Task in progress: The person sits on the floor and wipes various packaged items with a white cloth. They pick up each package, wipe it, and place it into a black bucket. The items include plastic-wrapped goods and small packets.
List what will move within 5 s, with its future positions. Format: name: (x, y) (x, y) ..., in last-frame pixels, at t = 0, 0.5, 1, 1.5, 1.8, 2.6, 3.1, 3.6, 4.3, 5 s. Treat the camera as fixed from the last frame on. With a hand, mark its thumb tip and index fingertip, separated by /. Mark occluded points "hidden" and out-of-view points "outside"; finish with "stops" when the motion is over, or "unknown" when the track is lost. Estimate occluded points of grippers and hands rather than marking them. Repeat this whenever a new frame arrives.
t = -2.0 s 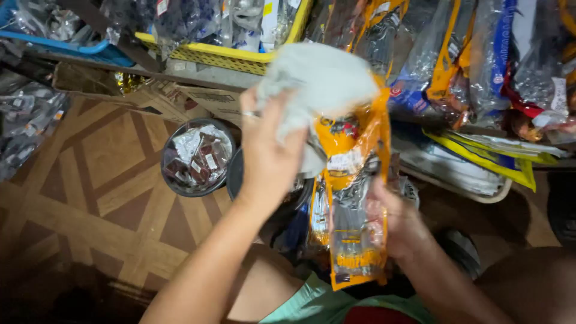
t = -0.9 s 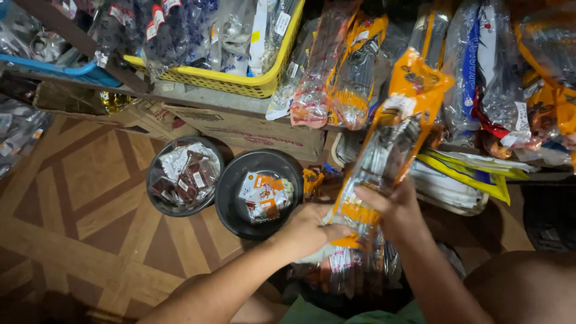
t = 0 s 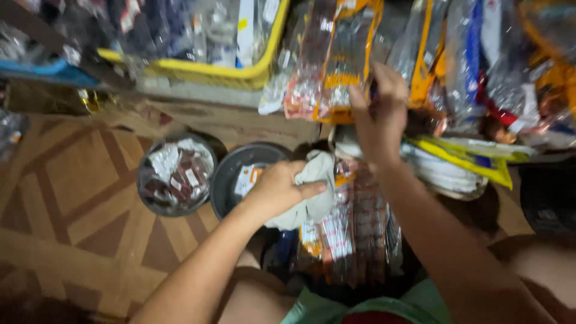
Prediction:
white cloth: (308, 191) (298, 182) (312, 196) (309, 182) (328, 198) (327, 186) (282, 233) (284, 229) (302, 237) (299, 220)
red-striped clear spoke pack: (338, 232) (338, 232) (331, 225) (339, 228) (338, 237) (344, 235) (331, 194) (315, 209) (320, 178) (352, 123)
left hand: (318, 190)/(306, 184) (309, 184)/(294, 175) (316, 205)/(310, 193) (309, 192)/(305, 180) (345, 238)/(346, 219) (341, 230)/(354, 225) (291, 213)/(289, 214) (313, 206)/(310, 171) (334, 229)/(326, 184) (326, 203)/(319, 185)
right hand: (350, 92)/(373, 62) (340, 228)/(362, 219) (325, 238)/(339, 237) (330, 235)/(338, 230) (322, 238)/(324, 223) (369, 190)/(333, 181) (337, 212)/(335, 202) (335, 232)/(331, 222) (343, 188)/(342, 179) (356, 140)/(364, 128)

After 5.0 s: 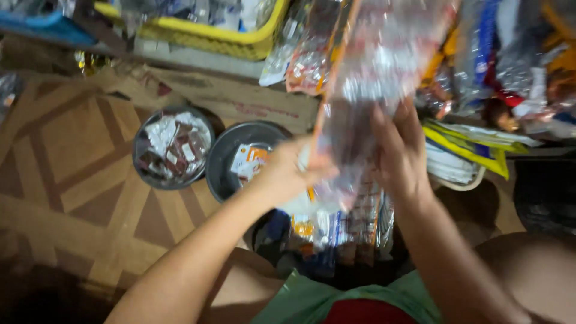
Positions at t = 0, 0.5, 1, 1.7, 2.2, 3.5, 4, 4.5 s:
white cloth: (304, 193) (281, 102) (274, 100) (294, 167) (302, 180) (356, 198) (337, 216) (302, 94)
red-striped clear spoke pack: (373, 86) (329, 19) (312, 14) (350, 65) stops
clear plastic packet: hidden (330, 195) (330, 195) (330, 195) (335, 200) (371, 152) (428, 130) (339, 58)
left hand: (333, 177)/(326, 160) (279, 85)/(258, 71) (262, 108)/(265, 105) (290, 171)/(289, 159) (307, 188)/(304, 176) (372, 235)/(338, 219) (362, 191)/(360, 176) (305, 59)/(291, 35)
right hand: (370, 112)/(377, 101) (326, 39)/(327, 5) (307, 38)/(312, 19) (326, 230)/(339, 236) (319, 224)/(341, 218) (357, 168)/(354, 173) (381, 150)/(376, 137) (362, 175)/(357, 169)

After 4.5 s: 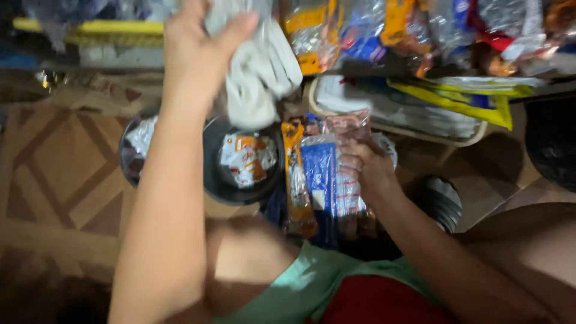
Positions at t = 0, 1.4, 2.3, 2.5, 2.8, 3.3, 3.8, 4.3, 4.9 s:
white cloth: (256, 67) (313, 176) (239, 129) (259, 150) (304, 167) (329, 172) (315, 161) (275, 129) (325, 75)
clear plastic packet: (248, 14) outside stops
narrow orange spoke pack: (296, 178) (319, 173) (296, 175) (300, 161) (324, 121) (382, 91) (336, 33) outside outside
left hand: (248, 24)/outside (325, 179)/(318, 161) (228, 83)/(233, 91) (213, 87)/(263, 93) (333, 149)/(325, 147) (363, 203)/(330, 158) (332, 129)/(319, 113) (292, 139)/(280, 118) (290, 38)/(301, 30)
right hand: (353, 147)/(349, 141) (334, 158)/(318, 172) (310, 184)/(308, 194) (319, 174)/(319, 183) (334, 150)/(327, 157) (377, 125)/(368, 110) (371, 121)/(355, 123) (336, 195)/(350, 179) (327, 209)/(340, 206)

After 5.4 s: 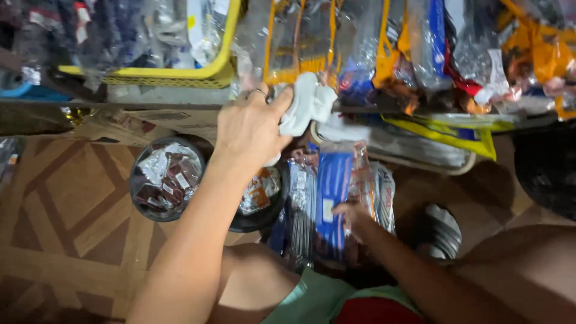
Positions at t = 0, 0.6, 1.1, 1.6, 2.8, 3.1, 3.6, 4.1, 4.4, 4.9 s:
white cloth: (304, 106) (297, 146) (346, 180) (347, 188) (311, 160) (354, 226) (344, 196) (324, 154) (337, 204) (298, 272)
blue and clear spoke pack: (333, 202) (325, 202) (328, 191) (329, 196) (337, 179) (339, 175) (348, 224) (356, 229) (357, 200) (381, 196)
left hand: (284, 124)/(288, 88) (294, 156)/(290, 137) (328, 203)/(336, 193) (323, 181)/(337, 176) (314, 195)/(312, 183) (374, 293)/(377, 277) (368, 228)/(377, 215) (341, 204)/(347, 173) (377, 263)/(367, 251) (336, 285)/(348, 238)
right hand: (333, 219)/(335, 206) (334, 211)/(329, 213) (336, 212)/(327, 214) (338, 209)/(326, 209) (333, 198)/(320, 199) (328, 227)/(336, 188) (339, 215)/(334, 180) (362, 207)/(341, 173) (378, 194)/(345, 163) (395, 167)/(359, 134)

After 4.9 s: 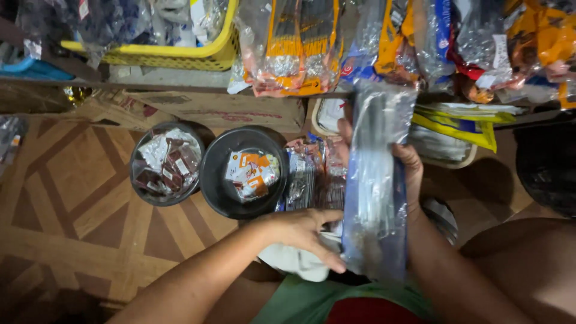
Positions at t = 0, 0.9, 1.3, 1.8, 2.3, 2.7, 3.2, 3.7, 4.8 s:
white cloth: (297, 257) (254, 135) (257, 121) (253, 144) (291, 188) (320, 157) (366, 190) (359, 149) (272, 188)
blue and clear spoke pack: (378, 180) (258, 22) (264, 26) stops
red-striped clear spoke pack: (339, 174) (339, 174) (339, 174) (339, 174) (344, 191) (354, 218) (380, 183) (342, 183) (320, 180)
left hand: (335, 270)/(349, 223) (250, 95)/(246, 83) (252, 84)/(244, 75) (263, 109)/(254, 107) (297, 182)/(303, 163) (321, 156)/(320, 136) (356, 217)/(369, 198) (326, 175)/(341, 162) (277, 180)/(278, 153)
right hand: (398, 149)/(360, 115) (261, 33)/outside (302, 63)/(307, 42) (363, 194)/(373, 185) (337, 211)/(346, 205) (347, 204)/(334, 196) (358, 164)/(339, 157) (383, 156)/(332, 163) (343, 172)/(321, 181)

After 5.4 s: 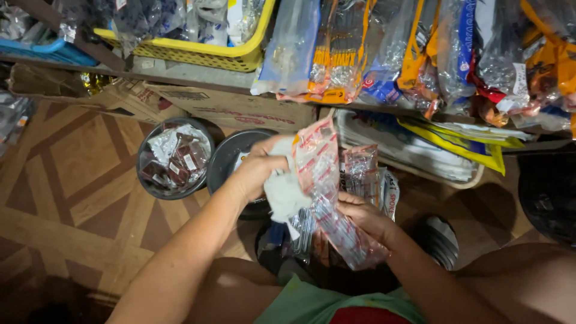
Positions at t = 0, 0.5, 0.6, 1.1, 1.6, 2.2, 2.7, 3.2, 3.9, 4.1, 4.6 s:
white cloth: (286, 187) (314, 204) (322, 213) (325, 253) (315, 229) (303, 127) (304, 133) (269, 182) (298, 193) (324, 175) (332, 188)
red-striped clear spoke pack: (335, 191) (351, 164) (361, 155) (374, 147) (369, 129) (346, 30) (359, 19) (357, 17) (357, 17) hidden hidden
red-striped clear spoke pack: (362, 173) (362, 173) (362, 173) (362, 173) (362, 173) (362, 173) (362, 173) (362, 173) (355, 196) (361, 201) (351, 223)
left hand: (289, 174)/(299, 142) (317, 192)/(329, 162) (322, 202)/(336, 172) (364, 241)/(356, 222) (347, 217)/(347, 205) (320, 103)/(303, 87) (305, 140)/(297, 131) (277, 183)/(275, 171) (305, 193)/(298, 187) (336, 167)/(333, 154) (325, 181)/(334, 163)
right hand: (336, 207)/(325, 201) (356, 182)/(350, 175) (363, 175)/(356, 169) (385, 157)/(376, 148) (380, 141)/(376, 129) (333, 62)/(366, 23) (338, 66)/(345, 41) (341, 88)/(344, 66) (364, 185)/(378, 185) (376, 183)/(382, 186) (346, 211)/(348, 202)

